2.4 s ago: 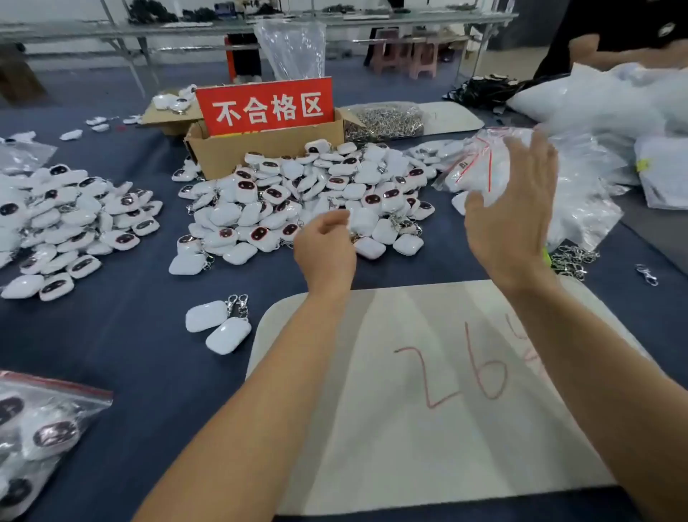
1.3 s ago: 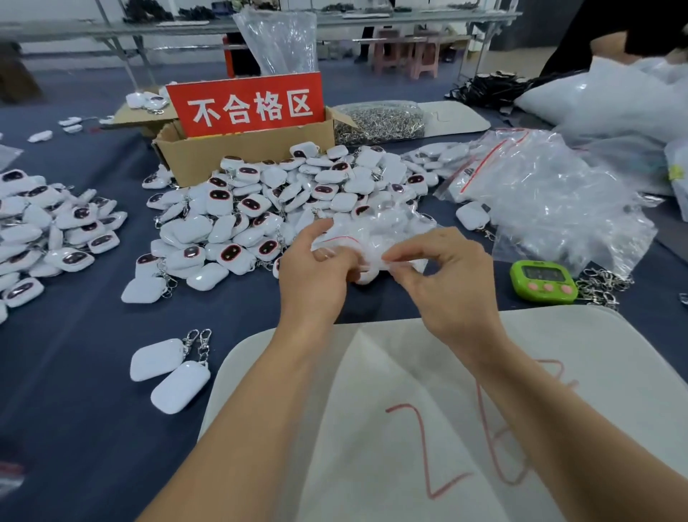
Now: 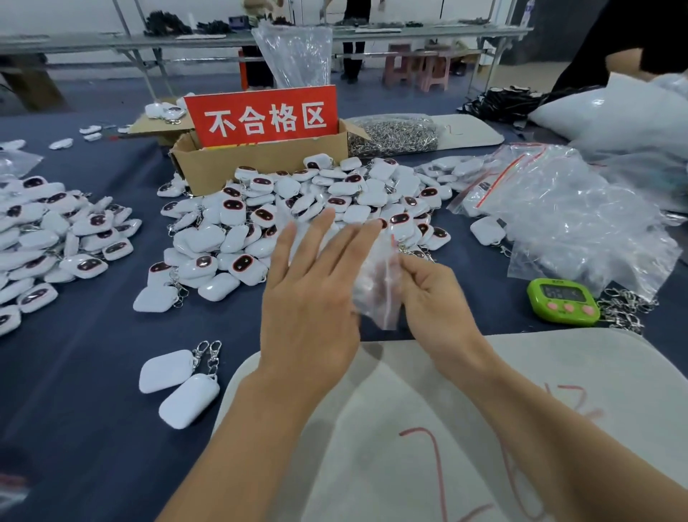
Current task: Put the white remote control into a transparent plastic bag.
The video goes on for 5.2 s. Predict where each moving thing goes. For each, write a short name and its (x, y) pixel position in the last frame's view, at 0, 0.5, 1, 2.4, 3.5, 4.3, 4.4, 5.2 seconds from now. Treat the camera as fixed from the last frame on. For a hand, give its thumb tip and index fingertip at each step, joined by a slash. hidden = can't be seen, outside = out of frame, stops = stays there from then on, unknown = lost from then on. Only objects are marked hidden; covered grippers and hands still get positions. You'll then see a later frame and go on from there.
clear zip bag with red strip: (360, 269) (374, 287) (364, 251) (273, 295) stops
white keychain remote: hidden hidden hidden (417, 275) (411, 294) (405, 300) (405, 298) (414, 290)
left hand: (340, 293)/(364, 217) (379, 283)/(377, 230) (387, 325)/(408, 234) (384, 306)/(396, 236) (396, 290)/(409, 272) (385, 304)/(400, 279) (388, 299)/(402, 280) (401, 298)/(419, 289)
right hand: (390, 264)/(379, 290) (386, 286)/(373, 277) (382, 303)/(364, 279) (414, 294)/(411, 278) (405, 297)/(395, 292) (396, 323)/(387, 296) (396, 322)/(385, 294) (423, 295)/(418, 285)

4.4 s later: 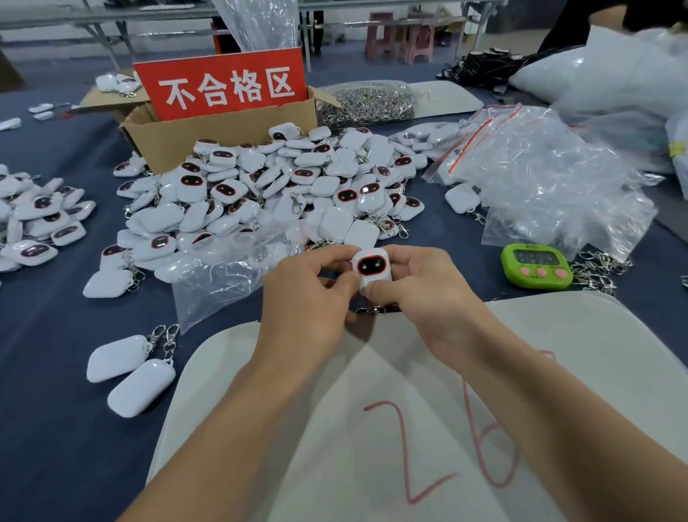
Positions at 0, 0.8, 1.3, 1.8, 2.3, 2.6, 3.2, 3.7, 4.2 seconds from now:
clear zip bag with red strip: (231, 274) (231, 274) (231, 274) (231, 274) (231, 274) (231, 274) (301, 240) (321, 277) (269, 208)
white keychain remote: (372, 270) (379, 261) (376, 256) (383, 263) (396, 266) (370, 258) (388, 238) hidden hidden
left hand: (354, 272)/(367, 250) (367, 270)/(381, 259) (371, 264)/(374, 218) (365, 245)/(351, 287) (402, 280)/(399, 243) (384, 263)/(385, 240) (315, 271)/(288, 191) (387, 300)/(387, 229) (296, 191)/(253, 158)
right hand: (363, 296)/(350, 267) (390, 266)/(383, 255) (382, 252)/(371, 249) (396, 235)/(394, 277) (403, 237)/(392, 284) (387, 235)/(374, 268) (396, 240)/(392, 258) (391, 276)/(395, 297) (410, 252)/(388, 239)

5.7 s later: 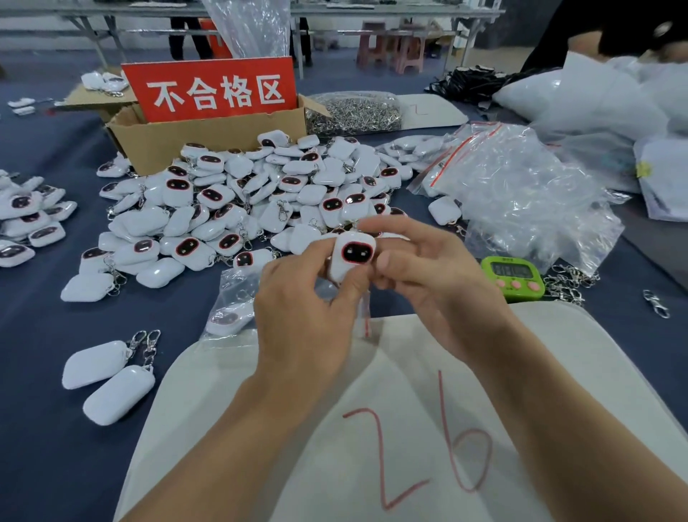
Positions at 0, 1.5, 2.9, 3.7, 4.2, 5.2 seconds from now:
clear zip bag with red strip: (253, 301) (253, 301) (253, 301) (253, 301) (270, 290) (290, 299)
white keychain remote: (351, 258) (366, 266) (356, 252) (379, 255) (363, 270) hidden
white keychain remote: hidden hidden hidden hidden (391, 241) (406, 250)
left hand: (362, 261)/(350, 244) (340, 253)/(357, 241) (352, 247)/(351, 215) (346, 246)/(333, 243) (357, 274)/(345, 295) (351, 264)/(342, 286)
right hand: (379, 261)/(360, 234) (360, 276)/(356, 255) (364, 250)/(348, 252) (390, 246)/(401, 279) (366, 273)/(375, 298) (428, 234)/(428, 259)

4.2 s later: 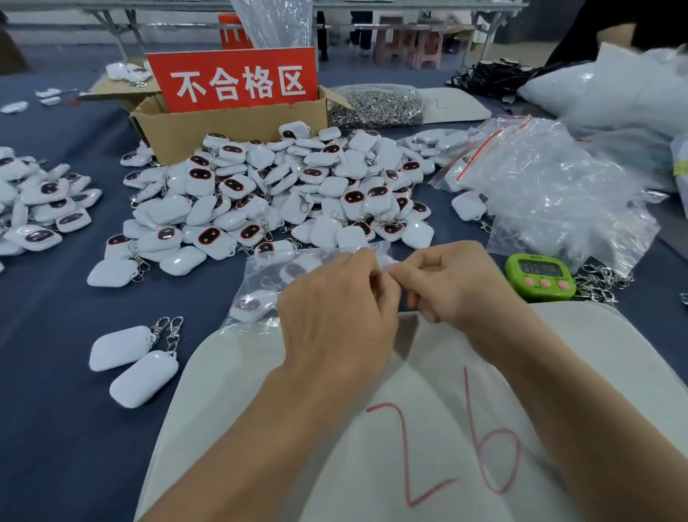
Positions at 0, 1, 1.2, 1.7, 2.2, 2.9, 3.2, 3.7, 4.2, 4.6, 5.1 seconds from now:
clear zip bag with red strip: (296, 280) (315, 290) stops
white keychain remote: (417, 235) (431, 245) (428, 240) (393, 253) (395, 262) (393, 265) (395, 257) (397, 253) (398, 257) (403, 249) (392, 251)
left hand: (382, 267)/(370, 288) (378, 256)/(367, 279) (243, 206)/(236, 181) (366, 243)/(356, 196) (382, 252)/(395, 226) (371, 247)/(393, 231) (372, 237)/(387, 225) (389, 246)/(386, 239) (389, 263)/(384, 226) (408, 269)/(399, 218) (367, 235)/(372, 284)
right hand: (390, 267)/(399, 292) (454, 228)/(453, 254) (449, 222)/(427, 250) (391, 263)/(387, 263) (394, 257)/(379, 259) (379, 267)/(374, 266) (386, 275)/(375, 257) (390, 266)/(388, 245) (394, 261)/(403, 245) (409, 241)/(391, 240) (405, 246)/(408, 274)

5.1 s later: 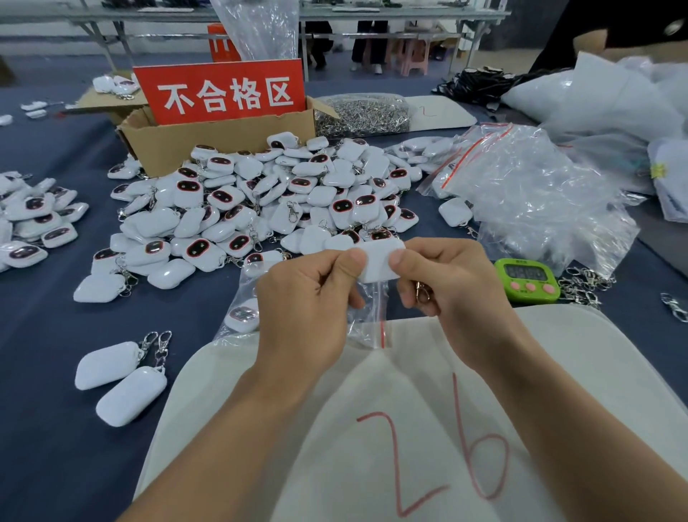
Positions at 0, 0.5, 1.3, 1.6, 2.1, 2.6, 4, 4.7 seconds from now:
clear zip bag with red strip: (304, 299) (298, 293) (313, 287) (310, 308) stops
white keychain remote: (378, 260) (394, 277) (348, 293) (334, 298) (334, 298) (334, 298) hidden hidden
white keychain remote: (341, 252) (341, 252) (341, 252) (341, 252) (341, 252) (322, 250) (438, 271) (415, 281)
left hand: (354, 245)/(360, 294) (368, 287)/(348, 320) (414, 301)/(383, 333) (237, 227)/(256, 244) (245, 233)/(255, 261) (253, 273)/(284, 257) (379, 269)/(382, 253) (389, 265)/(403, 254)
right hand: (392, 255)/(396, 283) (398, 272)/(412, 276) (414, 257)/(392, 223) (385, 267)/(374, 230) (414, 241)/(400, 214) (334, 267)/(297, 255) (440, 264)/(404, 278) (405, 290)/(392, 302)

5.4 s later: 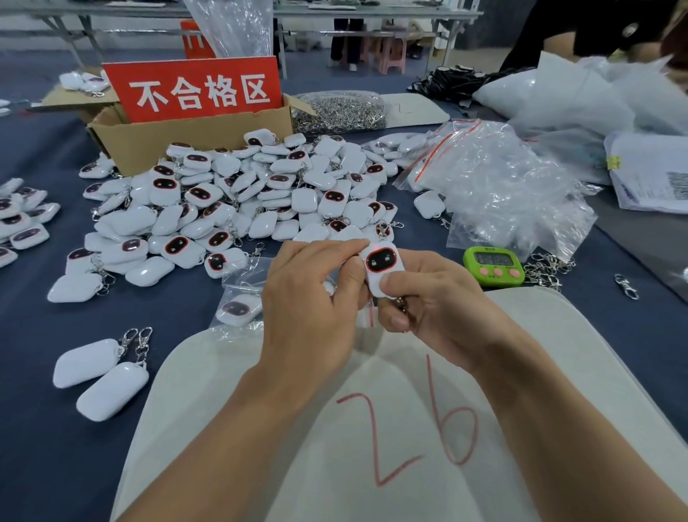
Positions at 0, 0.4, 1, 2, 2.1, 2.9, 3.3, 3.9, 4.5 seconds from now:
clear zip bag with red strip: (249, 297) (249, 297) (249, 297) (249, 297) (249, 297) (263, 289) (261, 289) (311, 295) (311, 295)
white keychain remote: (383, 269) (382, 259) (376, 267) (375, 260) (385, 255) (371, 278) (350, 289) (317, 307) (317, 307)
white keychain remote: (363, 250) (363, 250) (363, 250) (363, 250) (363, 250) (363, 250) (363, 250) (404, 281) (402, 270)
left hand: (352, 255)/(367, 238) (366, 261)/(361, 241) (369, 272)/(377, 240) (368, 249)/(373, 251) (343, 238)/(352, 250) (364, 283)/(343, 295) (350, 262)/(345, 278) (216, 246)/(229, 218) (273, 259)/(284, 254)
right hand: (378, 289)/(360, 296) (384, 277)/(366, 274) (383, 288)/(374, 233) (389, 258)/(398, 289) (397, 248)/(405, 279) (377, 267)/(384, 285) (404, 262)/(381, 228) (409, 279)/(389, 261) (400, 272)/(397, 251)

